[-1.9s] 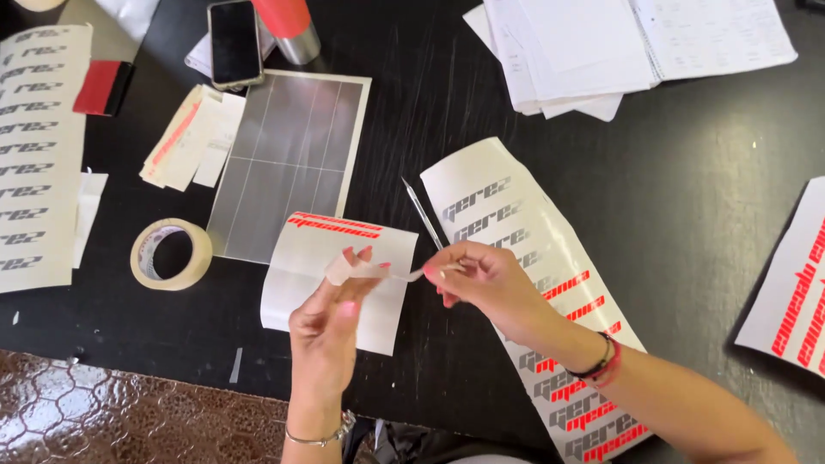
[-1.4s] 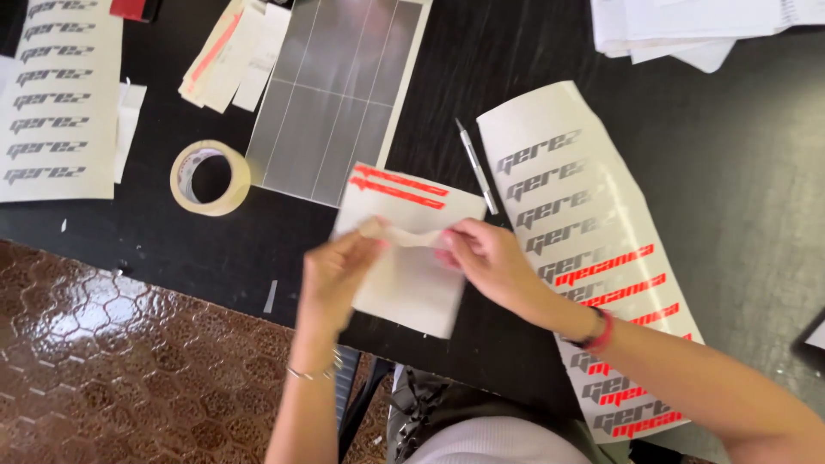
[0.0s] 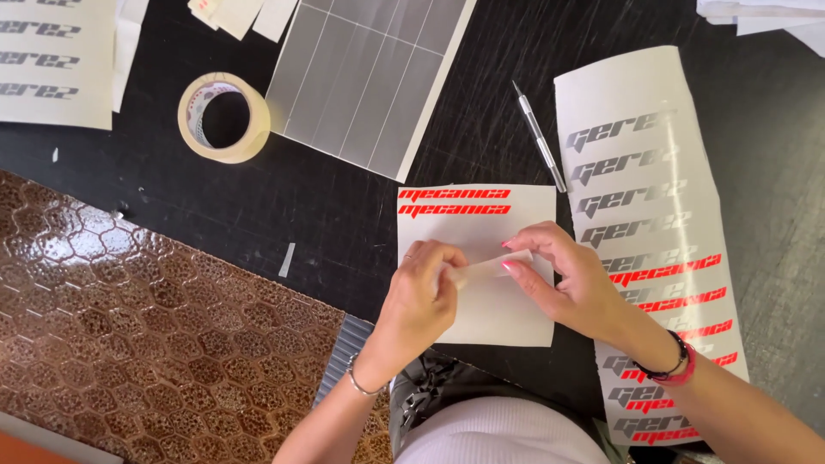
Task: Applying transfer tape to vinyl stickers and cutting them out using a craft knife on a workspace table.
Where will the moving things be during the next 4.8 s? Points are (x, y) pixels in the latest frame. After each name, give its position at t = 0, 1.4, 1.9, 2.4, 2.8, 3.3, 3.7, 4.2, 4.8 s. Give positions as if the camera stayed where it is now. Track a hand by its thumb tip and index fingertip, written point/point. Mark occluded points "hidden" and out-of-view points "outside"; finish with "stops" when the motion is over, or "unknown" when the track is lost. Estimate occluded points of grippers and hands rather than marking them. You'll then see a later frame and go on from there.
strip of transfer tape: (485, 268) (461, 235) (460, 232) (458, 237) (458, 236) (454, 237) (472, 232) (462, 240) (462, 240)
small white sheet with two red mecanica stickers: (476, 258) (476, 258) (496, 290) (489, 286) (489, 286) (484, 288) (517, 279) (509, 291) (515, 275)
silver craft knife: (540, 139) (540, 139) (540, 139) (540, 139) (540, 139) (540, 139) (540, 139) (536, 132) outside
left hand: (443, 275)/(461, 267) (419, 238)/(421, 226) (400, 235)/(397, 220) (396, 245)/(396, 239) (423, 258)/(439, 249) (375, 274)/(396, 248) (384, 281)/(397, 247) (520, 361)/(485, 293) (589, 359)/(588, 311)
right hand: (512, 269)/(509, 244) (525, 229)/(530, 232) (519, 223)/(531, 232) (513, 229)/(526, 234) (518, 248)/(493, 224) (545, 258)/(520, 231) (445, 261)/(434, 249) (530, 152)/(562, 138) outside

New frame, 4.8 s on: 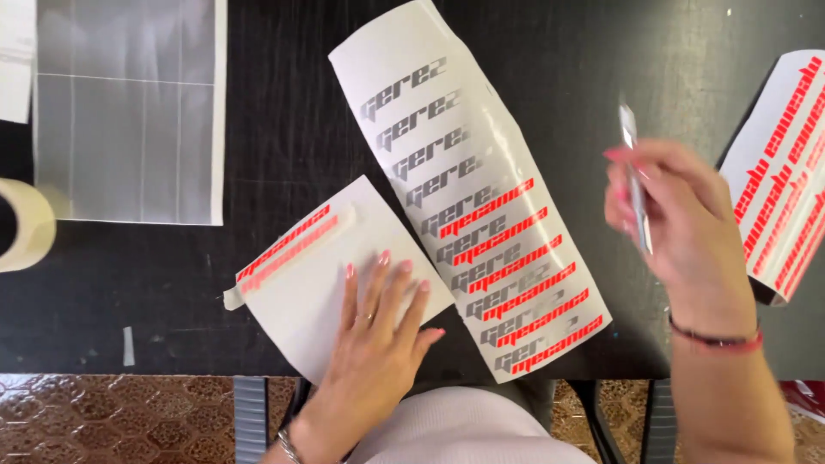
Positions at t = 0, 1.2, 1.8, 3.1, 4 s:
small white sheet with two red mecanica stickers: (338, 281) (346, 263) stops
silver craft knife: (635, 180) (570, 266) (551, 267) (543, 263) (544, 260)
long white sheet of gerez mecanica stickers: (469, 200) (486, 185) stops
left hand: (443, 330)/(426, 287) (514, 254)/(508, 180) (512, 255)/(505, 184) (507, 236)/(504, 173) (512, 229)/(506, 175)
right hand: (642, 163)/(613, 161) (558, 248)/(560, 247) (541, 250)/(543, 249) (536, 250)/(537, 246) (534, 248)/(537, 245)

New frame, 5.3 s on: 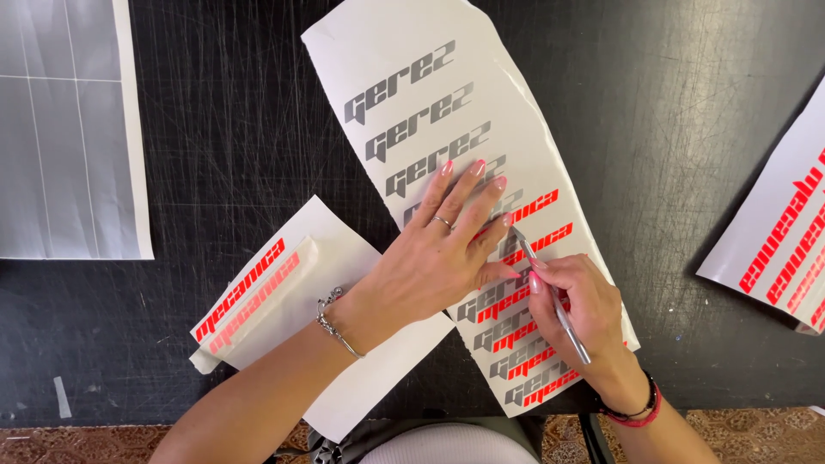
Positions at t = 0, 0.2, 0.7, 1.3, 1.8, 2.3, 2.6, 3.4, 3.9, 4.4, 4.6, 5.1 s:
silver craft knife: (553, 298) (554, 298) (565, 315) (553, 276) (615, 289) (619, 288) (563, 297) (540, 290) stops
long white sheet of gerez mecanica stickers: (474, 209) (473, 209) (475, 211) (481, 214) (479, 216) (508, 192) stops
left hand: (522, 274)/(495, 225) (512, 252)/(500, 211) (526, 277)/(514, 212) (496, 272)/(502, 182) (501, 299)/(496, 178) (490, 230)/(466, 167) (428, 198)/(464, 163) (431, 196)/(457, 163) stops
right hand: (538, 278)/(539, 275) (540, 279)/(537, 275) (549, 287)/(548, 287) (537, 265)/(533, 248) (606, 271)/(581, 267) (606, 269)/(615, 246) (549, 277)/(548, 265) (533, 280)/(527, 265) stops

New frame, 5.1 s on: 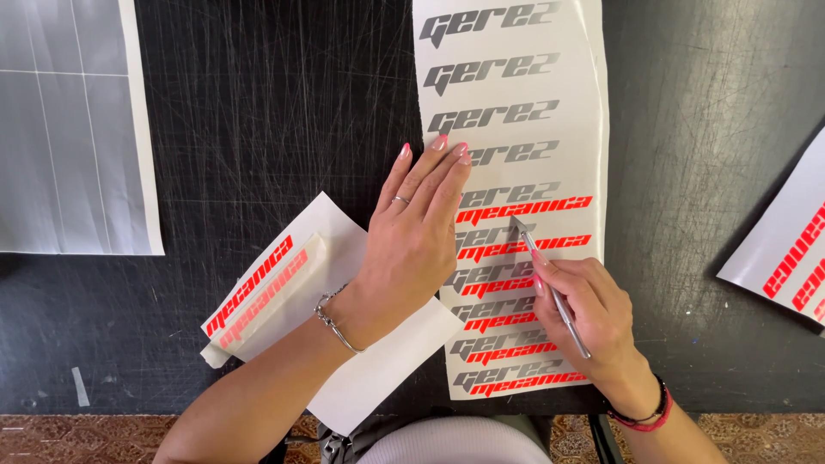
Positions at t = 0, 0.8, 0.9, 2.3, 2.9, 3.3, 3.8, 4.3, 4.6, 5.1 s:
silver craft knife: (552, 289) (599, 294) (630, 286) (635, 286) (619, 256) stops
long white sheet of gerez mecanica stickers: (516, 193) (517, 193) (517, 197) (503, 209) (503, 203) stops
left hand: (442, 194)/(466, 159) (437, 196)/(466, 161) (437, 198)/(466, 162) (519, 285)/(535, 177) (507, 246)/(528, 200) (517, 283)/(528, 207) (522, 281)/(526, 206) (531, 288)/(539, 220) (531, 290)/(545, 216) (522, 259)/(530, 213)
right hand: (543, 280)/(538, 263) (586, 279)/(586, 270) (617, 271)/(617, 260) (609, 269)/(611, 259) (623, 250)/(594, 243) (617, 252)/(588, 242) (612, 246)/(570, 242) (615, 251)/(572, 243) (614, 249)/(581, 240) (612, 249)/(581, 241)

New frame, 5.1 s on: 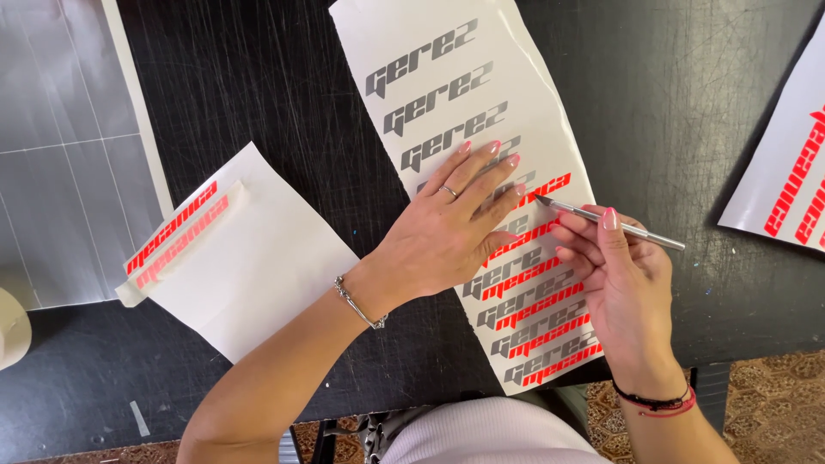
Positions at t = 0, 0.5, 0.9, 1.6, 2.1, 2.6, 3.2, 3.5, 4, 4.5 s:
left hand: (520, 236)/(520, 192) (526, 239)/(517, 192) (523, 245)/(526, 189) (508, 223)/(509, 176) (506, 224)/(509, 179) (508, 226)/(509, 180) (507, 223)/(510, 178) (508, 224)/(510, 178) (507, 224)/(510, 178) (533, 262)/(528, 189)
right hand: (605, 213)/(575, 211) (606, 212)/(573, 217) (607, 215)/(582, 222) (612, 217)/(588, 222) (608, 219)/(579, 220) (606, 218)/(574, 219) (606, 218)/(572, 217) (606, 218)/(569, 216) (606, 217)/(572, 216) (622, 217)/(590, 219)

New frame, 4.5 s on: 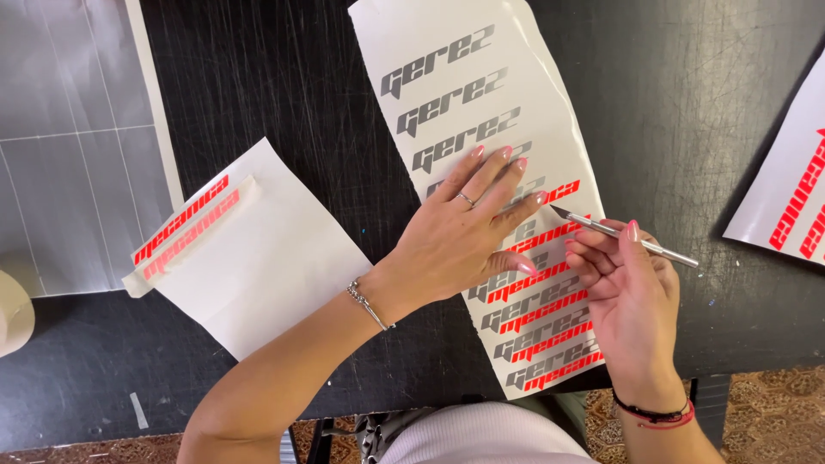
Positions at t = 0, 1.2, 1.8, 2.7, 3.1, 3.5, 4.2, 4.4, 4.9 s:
silver craft knife: (624, 236) (531, 356) (502, 317) (500, 310) (499, 310) (498, 310) (499, 307) (501, 308) (517, 309)
long white sheet of gerez mecanica stickers: (503, 188) (434, 214) (512, 199) stops
left hand: (542, 266)/(539, 194) (478, 234)/(444, 234) (470, 272)/(452, 216) (471, 275)/(452, 216) (470, 274)/(453, 216) (462, 267)/(457, 241) (464, 267)/(456, 228) (468, 273)/(463, 221) (471, 274)/(466, 217)
right hand: (631, 226)/(599, 227) (510, 306)/(512, 303) (499, 310)/(498, 308) (497, 308)/(494, 303) (496, 307)/(493, 302) (495, 306)/(490, 297) (496, 304)/(491, 297) (499, 304)/(495, 297) (511, 306)/(510, 295)

